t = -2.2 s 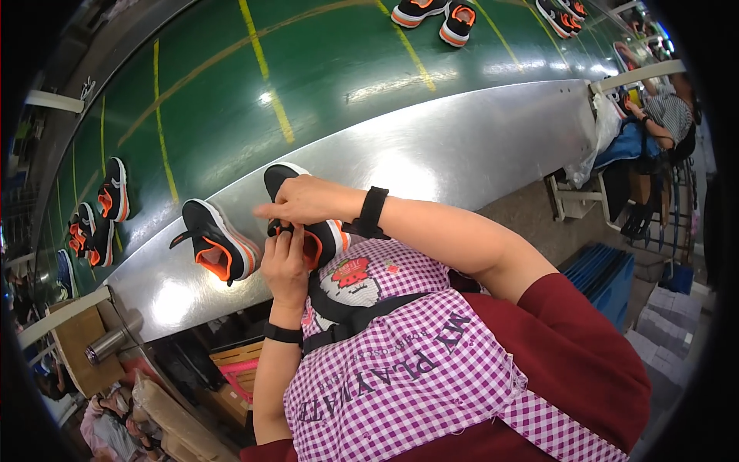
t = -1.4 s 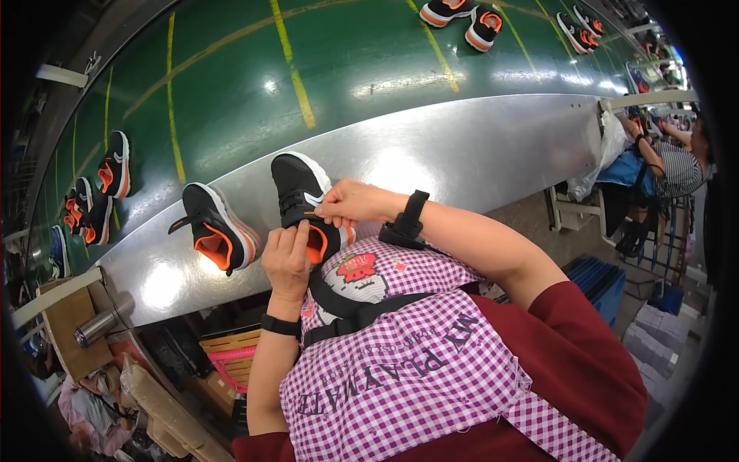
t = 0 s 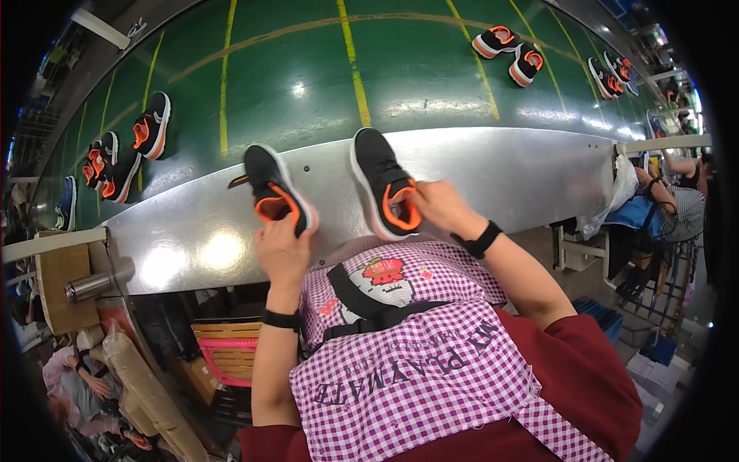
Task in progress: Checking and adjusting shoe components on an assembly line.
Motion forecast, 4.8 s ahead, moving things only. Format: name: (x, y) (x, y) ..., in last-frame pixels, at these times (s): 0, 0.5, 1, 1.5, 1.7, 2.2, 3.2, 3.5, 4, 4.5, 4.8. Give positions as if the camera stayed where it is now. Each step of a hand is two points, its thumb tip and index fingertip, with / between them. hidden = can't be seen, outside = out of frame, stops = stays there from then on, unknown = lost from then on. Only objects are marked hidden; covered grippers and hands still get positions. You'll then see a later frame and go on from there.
black and orange sneaker: (385, 185) (426, 159) stops
black and orange sneaker: (277, 192) (311, 179) (307, 172) (346, 197) (346, 197) (352, 191) (349, 190) (349, 191) (349, 190) (374, 174) (386, 169)
left hand: (309, 232)/(295, 217) (316, 193)/(310, 177) (310, 191)/(309, 185) (331, 152)/(326, 182) (345, 151)/(336, 180) (352, 190)/(349, 211) (357, 203)/(355, 220) (356, 202)/(342, 223) (353, 203)/(345, 224) (346, 198)/(349, 218) (338, 204)/(337, 215)
right hand: (410, 192)/(416, 200) (409, 181)/(407, 165) (323, 225)/(325, 217) (349, 239)/(364, 233) (349, 240)/(363, 234) (363, 228)/(376, 226) (363, 227)/(379, 228) (360, 229)/(377, 228) (362, 237)/(374, 224) (373, 216)/(380, 209) (384, 221)/(389, 200)

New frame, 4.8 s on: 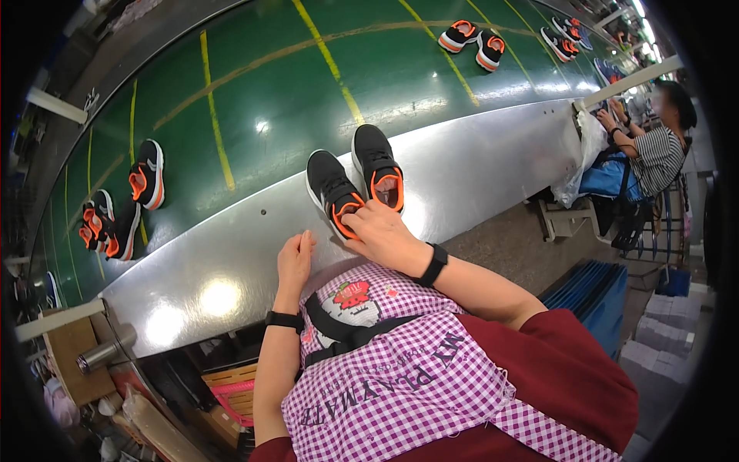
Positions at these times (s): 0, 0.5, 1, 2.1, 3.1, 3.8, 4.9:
black and orange sneaker: (378, 169) (367, 170) (373, 155) (378, 36) stops
black and orange sneaker: (336, 194) (330, 196) (344, 186) (351, 48) stops
black and orange sneaker: (147, 174) (147, 174) (147, 174) (147, 174) (147, 174) (149, 201) (222, 259)
black and orange sneaker: (124, 230) (124, 230) (124, 230) (124, 230) (126, 232) (141, 227) (158, 294)
left hand: (308, 234)/(310, 245) (327, 224)/(312, 228) (296, 245)/(279, 240) (302, 256)/(264, 243) (131, 260)/(129, 255) (163, 219)/(155, 208) (254, 288)/(240, 292)
right hand: (350, 242)/(350, 221) (352, 250)/(350, 228) (366, 242)/(364, 224) (385, 235)/(378, 208) (342, 269)/(343, 237) (329, 268)/(333, 235) (270, 244)/(286, 257)

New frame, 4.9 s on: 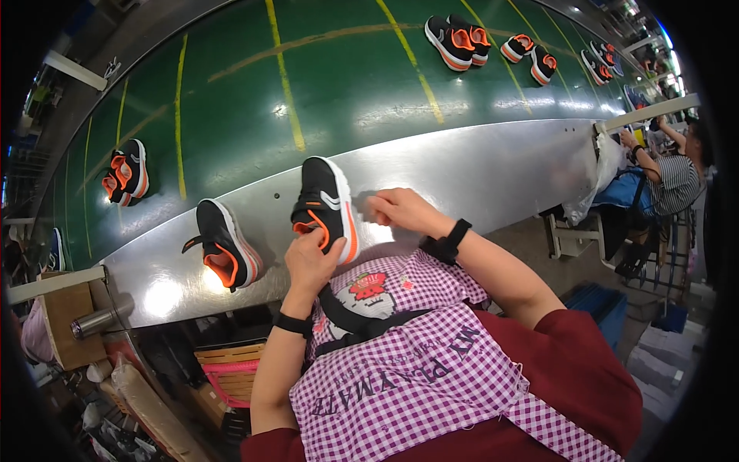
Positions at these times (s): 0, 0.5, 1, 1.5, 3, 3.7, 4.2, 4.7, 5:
black and orange sneaker: (327, 208) (334, 212) (334, 209) (329, 212) (337, 208) (389, 180) (381, 184) stops
black and orange sneaker: (227, 244) (227, 244) (227, 244) (227, 244) (216, 247) (264, 220) (263, 216) (285, 227) (284, 227)
left hand: (343, 243)/(324, 247) (349, 239)/(338, 249) (344, 240)/(336, 250) (342, 242)/(333, 250) (249, 276)/(233, 264) (310, 255)/(297, 237) (235, 208)/(251, 224) (285, 221)/(291, 237) (286, 225)/(291, 243)
right hand: (370, 200)/(377, 215) (332, 205)/(348, 222) (339, 212)/(351, 228) (334, 222)/(347, 239) (344, 228)/(366, 224) (406, 195)/(418, 189) (288, 257)/(292, 242) (311, 256)/(332, 250) (309, 256)/(331, 249)

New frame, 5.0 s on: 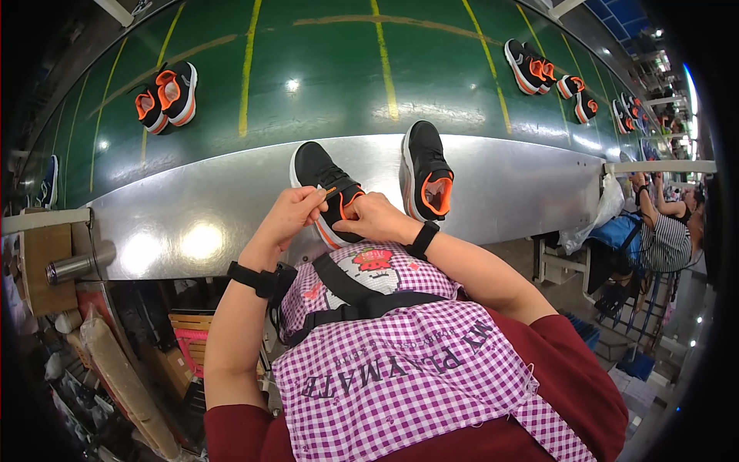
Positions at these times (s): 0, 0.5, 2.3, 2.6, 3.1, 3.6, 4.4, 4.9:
black and orange sneaker: (427, 171) (427, 171) (428, 165) (461, 131) (489, 40) (485, 50) stops
black and orange sneaker: (327, 191) (325, 191) (391, 177) (428, 136) (455, 39) stops
black and orange sneaker: (177, 94) (177, 94) (177, 94) (177, 94) (177, 94) (177, 94) (193, 88) (195, 107)
black and orange sneaker: (151, 107) (151, 107) (151, 107) (151, 107) (151, 107) (151, 107) (165, 94) (166, 138)
left hand: (325, 190)/(325, 210) (332, 204)/(333, 222) (331, 231)/(305, 187) (327, 237)/(295, 190) (328, 240)/(300, 192) (331, 234)/(306, 190) (194, 128)/(185, 100) (203, 134)/(195, 124)
right hand: (337, 227)/(359, 224) (341, 228)/(358, 227) (391, 237)/(395, 214) (420, 195)/(428, 174) (453, 71)/(458, 50) (383, 215)/(387, 176) (384, 244)/(389, 200) (382, 239)/(385, 194)

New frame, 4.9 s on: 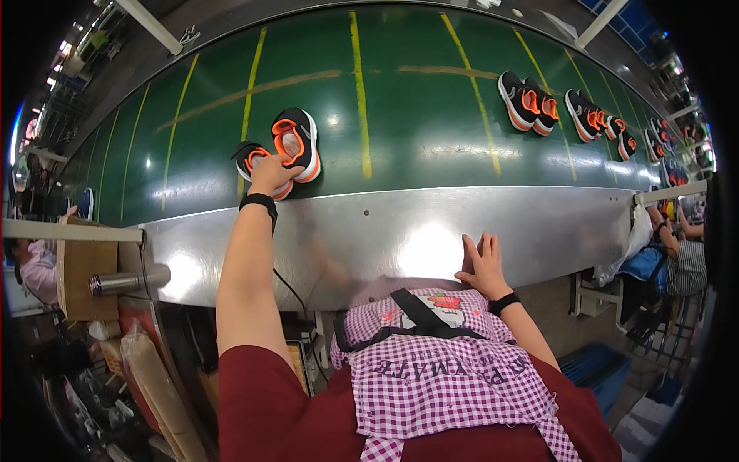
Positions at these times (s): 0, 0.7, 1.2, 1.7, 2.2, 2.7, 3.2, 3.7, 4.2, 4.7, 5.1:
black and orange sneaker: (296, 144) (381, 230) (385, 238) (391, 236) (395, 243) (394, 244) (392, 244) (394, 245) (391, 245) stops
black and orange sneaker: (259, 169) (331, 253) stops
left hand: (299, 171)/(288, 159) (388, 287)/(378, 265) (392, 227)/(395, 220) (397, 221)/(401, 213) (397, 257)/(400, 248) (402, 270)/(407, 250) (396, 270)/(400, 253) (394, 267)/(400, 255) (393, 269)/(399, 256) (395, 262)/(401, 250) (398, 260)/(405, 252)
right hand: (460, 277)/(466, 238) (414, 252)/(416, 227) (401, 241)/(400, 217) (406, 237)/(407, 215) (411, 249)/(411, 239) (419, 239)/(418, 240) (404, 233)/(409, 249) (403, 234)/(411, 249) (402, 246)/(410, 258) (398, 249)/(413, 261) (422, 240)/(421, 247)

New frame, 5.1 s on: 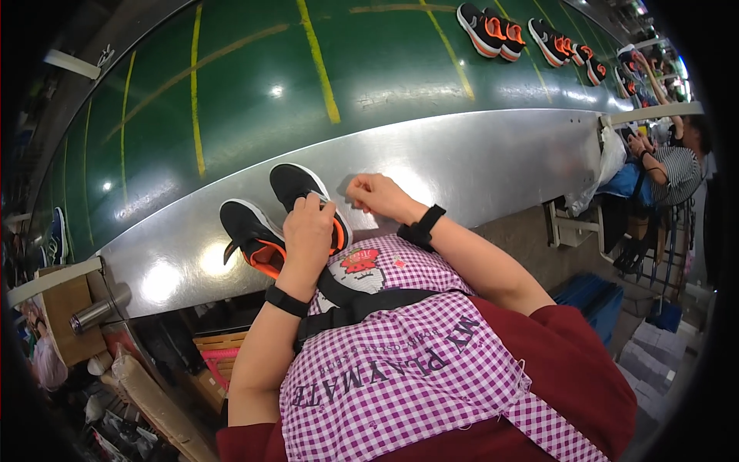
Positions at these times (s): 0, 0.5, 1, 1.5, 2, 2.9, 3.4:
black and orange sneaker: (309, 206) (312, 203) (358, 155) stops
black and orange sneaker: (254, 237) (263, 237) (266, 234) (305, 193) (311, 194) (320, 193) (320, 193)
left hand: (324, 219)/(330, 209) (270, 266)/(257, 249) (272, 264)/(248, 254) (304, 230)/(296, 214) (284, 184)/(297, 208) (304, 199)/(310, 214) (317, 206)/(319, 221)
right hand: (350, 191)/(352, 198) (334, 221)/(338, 199) (381, 166)/(382, 155) (318, 232)/(325, 224) (334, 236)/(342, 227) (334, 233)/(351, 227) (335, 233)/(350, 228)

